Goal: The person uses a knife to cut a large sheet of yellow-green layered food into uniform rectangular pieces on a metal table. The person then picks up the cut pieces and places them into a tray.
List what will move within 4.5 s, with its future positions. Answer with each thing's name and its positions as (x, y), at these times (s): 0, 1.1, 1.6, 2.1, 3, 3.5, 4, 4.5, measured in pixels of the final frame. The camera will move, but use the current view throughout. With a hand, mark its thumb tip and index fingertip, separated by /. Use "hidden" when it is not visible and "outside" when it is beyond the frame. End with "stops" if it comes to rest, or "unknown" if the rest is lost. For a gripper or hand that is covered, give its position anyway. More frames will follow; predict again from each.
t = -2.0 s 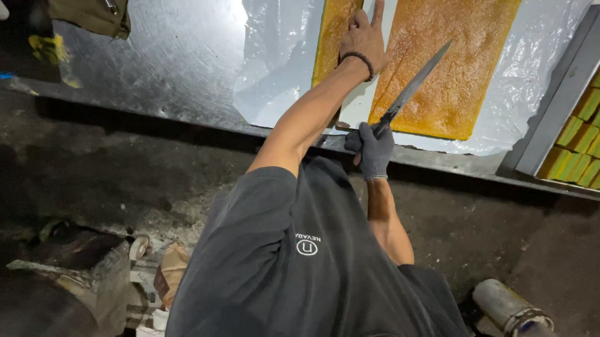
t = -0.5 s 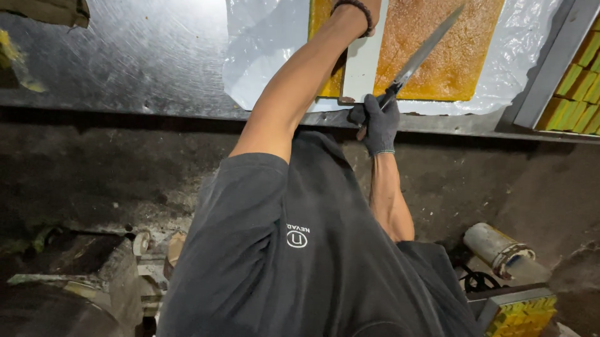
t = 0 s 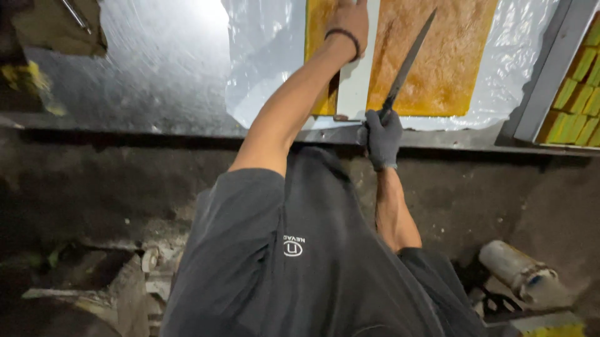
long knife with black handle: (404, 71) outside outside outside outside (364, 32) (350, 80) (349, 81)
long white straightedge cutting guide: (361, 33) outside outside outside outside outside (332, 6) (329, 16)
left hand: (359, 50)/outside (335, 36)/outside (331, 34)/outside (331, 32)/outside (320, 38)/outside (325, 48)/outside (321, 45)/outside (324, 42)/outside
right hand: (370, 111)/(373, 118) outside outside (361, 0)/outside (355, 28)/(363, 11) (353, 65)/(361, 47) (341, 113)/(349, 94) (339, 107)/(347, 90)

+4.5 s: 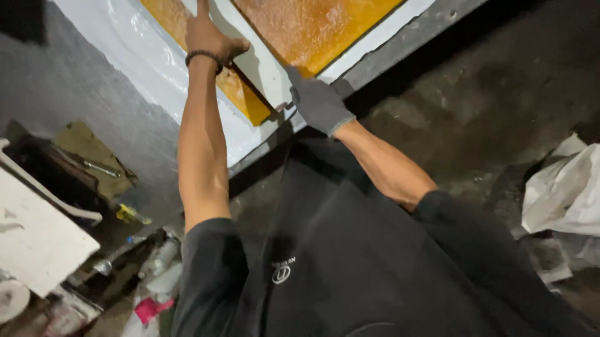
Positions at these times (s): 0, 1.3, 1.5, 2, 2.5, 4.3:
long knife with black handle: (283, 62) (336, 120) (345, 101) (257, 27) (263, 14) (273, 7)
long white straightedge cutting guide: (230, 28) (238, 27) (230, 23) (212, 15) (214, 4) (238, 13)
left hand: (246, 50)/outside (245, 38)/(222, 32) (246, 34)/(207, 1) (228, 10)/outside outside (241, 10)/outside
right hand: (295, 91)/(292, 69) (364, 167)/(362, 144) (365, 158)/(371, 135) (270, 95)/(282, 89) (277, 85)/(287, 78) (297, 69)/(306, 60)

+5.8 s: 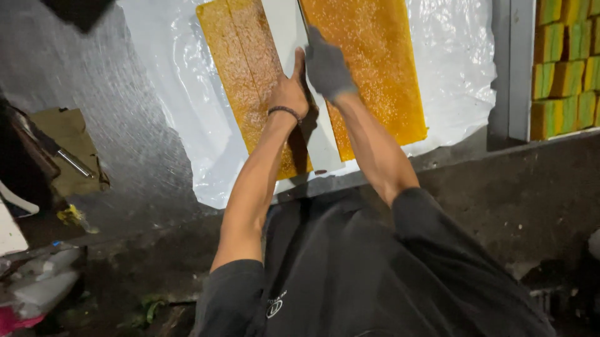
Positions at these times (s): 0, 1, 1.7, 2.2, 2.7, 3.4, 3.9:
long knife with black handle: (306, 21) (322, 78) (334, 125) (330, 132) (342, 170) (338, 177) (342, 132)
long white straightedge cutting guide: (300, 75) (297, 80) (295, 84) (296, 96) (292, 96) (296, 98) (296, 85)
left hand: (300, 95)/(298, 47) (303, 106)/(294, 46) (303, 107)/(290, 45) (301, 111)/(289, 59) (298, 107)/(288, 64) (300, 101)/(285, 91) (309, 76)/(274, 46)
right hand: (310, 50)/(313, 31) (323, 106)/(324, 84) (334, 147)/(335, 127) (331, 160)/(333, 147) (345, 194)/(346, 176) (343, 210)/(346, 191) (335, 177)/(347, 173)

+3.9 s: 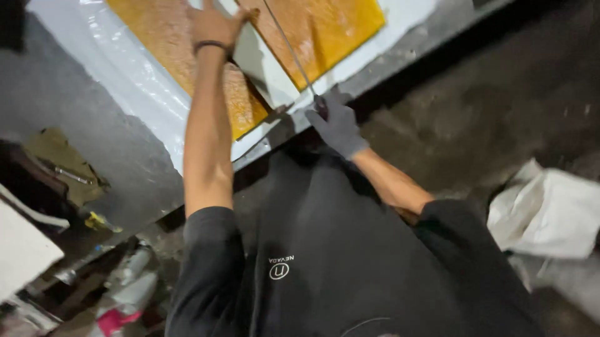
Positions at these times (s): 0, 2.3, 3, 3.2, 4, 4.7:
long knife with black handle: (295, 58) (292, 23) outside outside outside outside
long white straightedge cutting guide: (239, 28) (254, 28) (234, 15) (232, 12) (233, 9) (239, 16)
left hand: (246, 11)/outside (240, 24)/outside (230, 30)/outside (228, 30)/outside (230, 30)/outside (251, 37)/outside
right hand: (306, 111)/(320, 103) (302, 80)/(308, 75) outside outside outside (254, 24)/(249, 3)

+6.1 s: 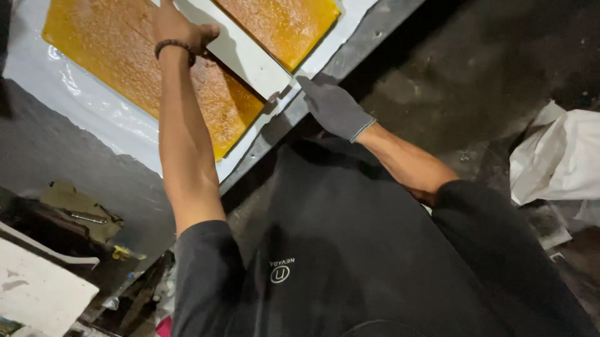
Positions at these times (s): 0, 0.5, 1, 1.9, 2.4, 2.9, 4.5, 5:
long knife with black handle: (289, 72) (318, 99) (267, 19) (259, 1) (253, 6) (249, 5) (254, 7) (258, 16)
long white straightedge cutting guide: (214, 28) (219, 32) (213, 4) (202, 4) (203, 7) (195, 7) (203, 24) (210, 31)
left hand: (216, 30)/(181, 1) (218, 28)/outside outside outside outside outside unknown
right hand: (313, 106)/(306, 85) (345, 137)/(340, 113) (291, 85)/(302, 75) (273, 73)/(283, 67) (271, 76)/(280, 71) (270, 75)/(280, 68) (272, 73)/(281, 66) (272, 77)/(281, 72)

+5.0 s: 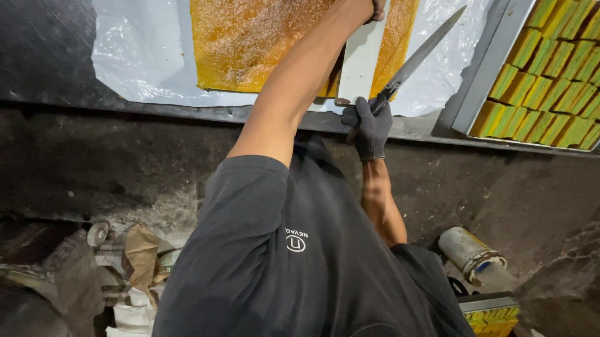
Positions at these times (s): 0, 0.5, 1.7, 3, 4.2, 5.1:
long knife with black handle: (409, 67) (407, 70) (403, 28) outside (350, 64) (328, 109)
long white straightedge cutting guide: (369, 21) (367, 26) (348, 17) (331, 1) outside outside
right hand: (361, 99)/(367, 104) (359, 100)/(363, 101) (379, 69)/(397, 53) outside (339, 97)/(347, 80) (318, 148)/(328, 130)

